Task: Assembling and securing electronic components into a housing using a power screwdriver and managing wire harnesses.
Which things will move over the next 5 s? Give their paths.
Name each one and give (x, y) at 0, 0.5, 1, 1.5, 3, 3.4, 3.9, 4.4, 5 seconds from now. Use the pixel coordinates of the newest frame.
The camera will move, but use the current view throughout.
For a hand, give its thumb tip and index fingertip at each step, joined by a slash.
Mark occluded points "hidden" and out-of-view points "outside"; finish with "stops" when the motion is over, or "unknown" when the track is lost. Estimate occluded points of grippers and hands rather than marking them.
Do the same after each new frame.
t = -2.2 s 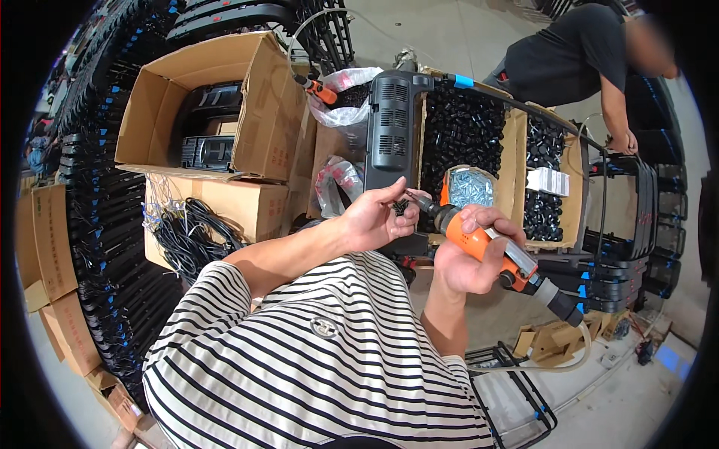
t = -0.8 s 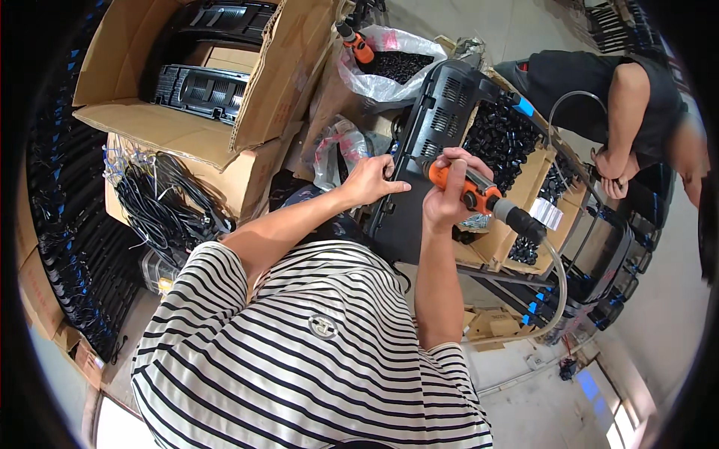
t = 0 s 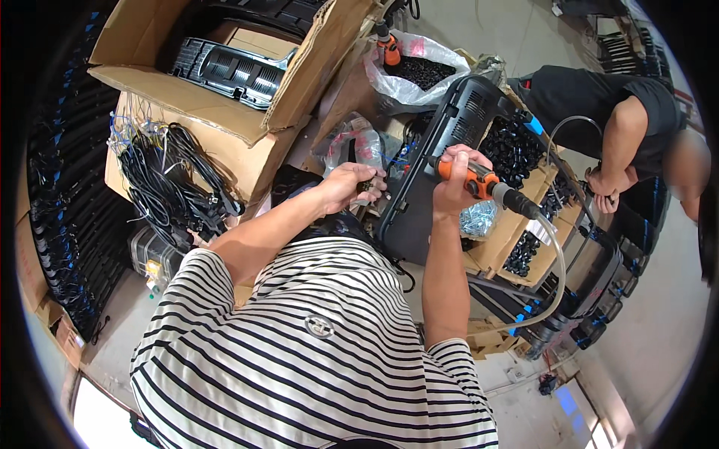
orange pneumatic screwdriver: (473, 178) (489, 275) (474, 355) (470, 368) (471, 326) (464, 314) (461, 300) (457, 300) (460, 353)
handful of small black screws: (365, 186) (375, 215) (402, 276) (410, 285) hidden hidden (348, 249) (356, 270) (376, 288)
left hand: (374, 169)/(384, 175) (388, 197)/(396, 209) (418, 260)/(423, 269) (425, 273)/(430, 281) (393, 243)/(372, 251) (391, 236)/(371, 226) (359, 238)/(364, 242) (365, 258)/(370, 262) (386, 275)/(389, 279)
right hand: (460, 152)/(468, 151) (500, 265)/(496, 250) (484, 356)/(486, 339) (475, 370)/(480, 354) (483, 319)/(481, 311) (468, 300)/(473, 297) (457, 286)/(463, 283) (455, 285)/(460, 283) (472, 353)/(467, 337)

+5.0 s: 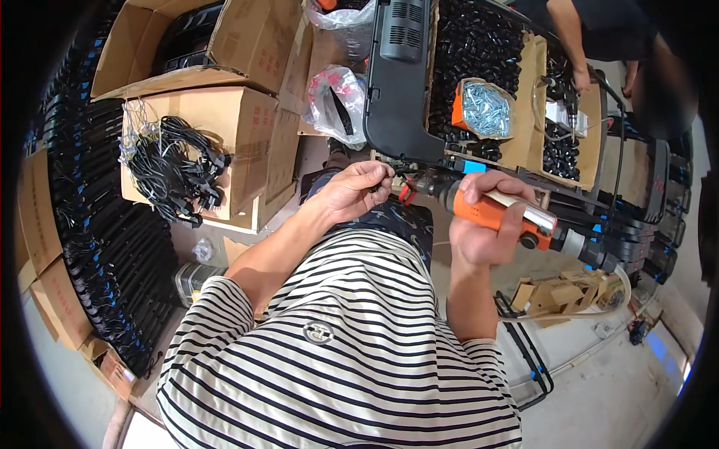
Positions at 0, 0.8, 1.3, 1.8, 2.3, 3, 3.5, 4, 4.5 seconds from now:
orange pneumatic screwdriver: (506, 217) (498, 190) (486, 180) (443, 172) (440, 167) (468, 159) (410, 106) (394, 106) (389, 104)
handful of small black screws: (374, 187) (377, 205) (351, 181) (348, 179) (356, 178) (365, 171) (331, 153) (327, 149) (323, 144)
left hand: (379, 166)/(388, 173) (395, 183)/(401, 196) (363, 161)/(368, 166) (357, 159)/(363, 160) (364, 155)/(372, 156) (374, 145)/(382, 152) (334, 132)/(346, 138) (332, 125)/(334, 140) (333, 121)/(339, 126)
right hand: (524, 208)/(505, 185) (523, 176)/(496, 166) (488, 160)/(477, 148) (415, 150)/(422, 143) (414, 149)/(421, 142) (486, 142)/(460, 127) (391, 89)/(397, 82) (360, 98)/(369, 91) (363, 97)/(368, 88)

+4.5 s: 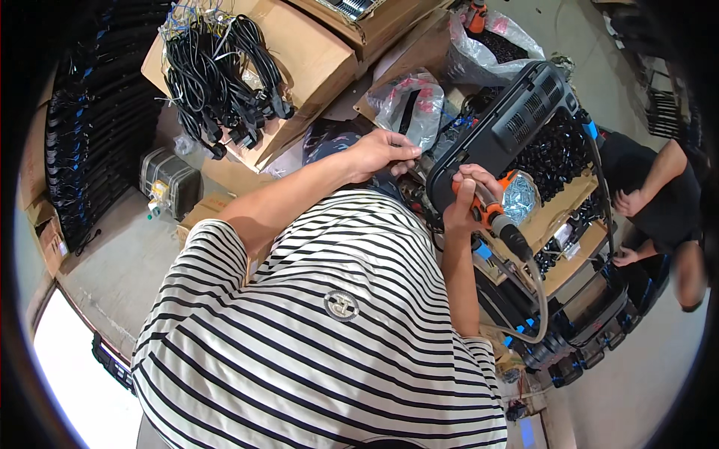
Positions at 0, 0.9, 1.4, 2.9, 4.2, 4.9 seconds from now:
orange pneumatic screwdriver: (483, 204) (579, 232) (630, 155) (619, 132) (623, 128) (609, 103)
handful of small black screws: (393, 164) (532, 150) hidden hidden hidden hidden
left hand: (417, 153)/(416, 159) (552, 146)/(549, 157) (506, 101)/(497, 110) (555, 103)/(554, 106) (555, 93)/(554, 104) (538, 68)/(540, 76)
right hand: (468, 179)/(478, 176) (595, 252)/(593, 228) (637, 144)/(635, 146) (623, 118)/(623, 123) (632, 120)/(628, 119) (611, 87)/(612, 93)

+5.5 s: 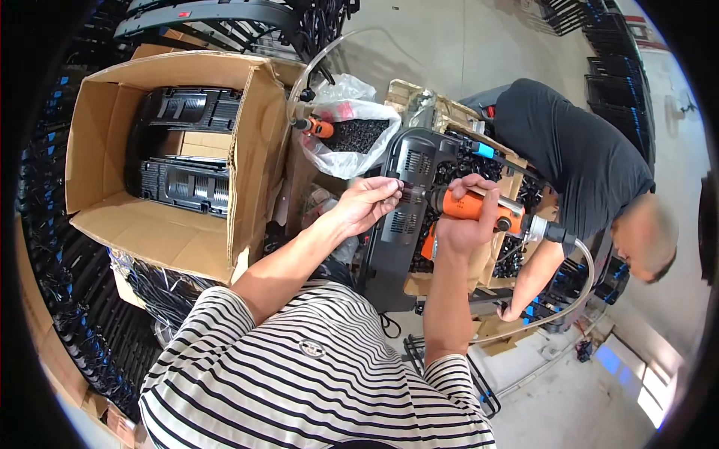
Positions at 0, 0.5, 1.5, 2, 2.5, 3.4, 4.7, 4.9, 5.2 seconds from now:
orange pneumatic screwdriver: (483, 209) (473, 207) (442, 159) (465, 329) (433, 374) (394, 369) (387, 372) (419, 366) (444, 351)
pair of silver bolts: hidden hidden hidden hidden hidden hidden hidden (450, 283) (444, 331)
left hand: (390, 182)/(398, 184) (389, 179)/(397, 187) (326, 215)/(334, 224) (329, 238)/(328, 238) (336, 215)/(337, 207) (339, 132)/(341, 131) (442, 227)/(448, 226) (451, 288)/(453, 286) (444, 332)/(446, 329)
right hand: (497, 191)/(481, 183) (489, 189)/(472, 181) (436, 137)/(437, 138) (473, 322)/(473, 311) (442, 365)/(441, 362) (406, 362)/(403, 361) (397, 367)/(395, 369) (421, 355)/(422, 357) (440, 338)/(441, 340)

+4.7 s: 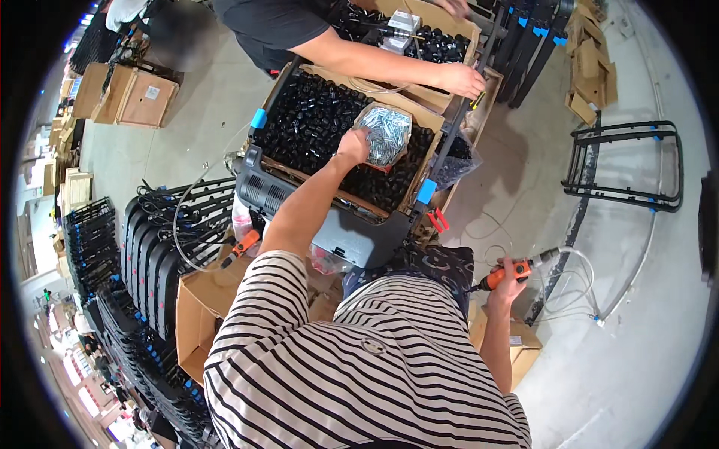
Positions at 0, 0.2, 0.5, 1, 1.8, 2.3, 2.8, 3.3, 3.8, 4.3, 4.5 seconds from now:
orange pneumatic screwdriver: (508, 273) (494, 243) (451, 215) (434, 213) (466, 218) (469, 214) (404, 203) (389, 209) (422, 201) stops
pair of silver bolts: hidden (394, 164) (417, 206) (406, 213) (435, 210) (438, 204) (375, 214) (365, 212) (397, 194) stops
small black plastic clips: hidden hidden hidden hidden hidden (347, 151) (354, 226) (302, 222) hidden hidden hidden
left hand: (367, 142)/(370, 135) (399, 165)/(404, 159) (418, 206)/(422, 200) (400, 210)/(406, 206) (329, 154)/(327, 148) (340, 139)/(353, 141) (349, 208)/(365, 195) (309, 212)/(309, 213) (266, 203)/(261, 208) (264, 201)/(261, 206) (272, 207)/(262, 208)
right hand: (508, 259)/(512, 261) (475, 234)/(484, 232) (422, 216)/(431, 214) (406, 219)/(417, 213) (439, 220)/(451, 215) (443, 211)/(455, 209) (381, 218)/(388, 210) (366, 221)/(371, 208) (398, 205)/(407, 193) (397, 203)/(406, 191) (392, 203)/(401, 190)

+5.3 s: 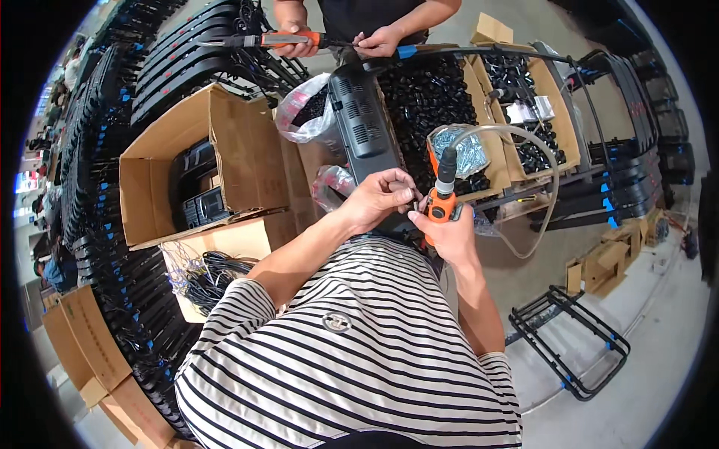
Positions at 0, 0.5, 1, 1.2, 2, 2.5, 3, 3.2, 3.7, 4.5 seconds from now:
orange pneumatic screwdriver: (440, 205) (444, 213) (481, 231) (485, 245) (478, 243) (466, 275) (471, 274) (477, 271) (478, 275) (483, 257)
small black plastic clips: (409, 200) (408, 208) (361, 192) stops
pinch of small black screws: hidden hidden hidden hidden hidden hidden (313, 115) (312, 116) (310, 120) (306, 129)
left hand: (409, 190)/(414, 186) (406, 203)/(412, 200) (366, 187)/(362, 186) (367, 191)/(358, 184) (359, 194)/(356, 176) (327, 126)/(322, 121) (315, 112)/(318, 111) (310, 117)/(311, 114) (328, 127)/(328, 128) (300, 126)/(305, 124)
right hand: (413, 214)/(423, 208) (416, 220)/(426, 212) (469, 215)/(476, 216) (483, 226)/(484, 227) (473, 226)/(476, 228) (470, 261)/(466, 263) (472, 261)/(469, 263) (479, 258)/(475, 261) (481, 260)/(479, 263) (484, 243)/(480, 247)

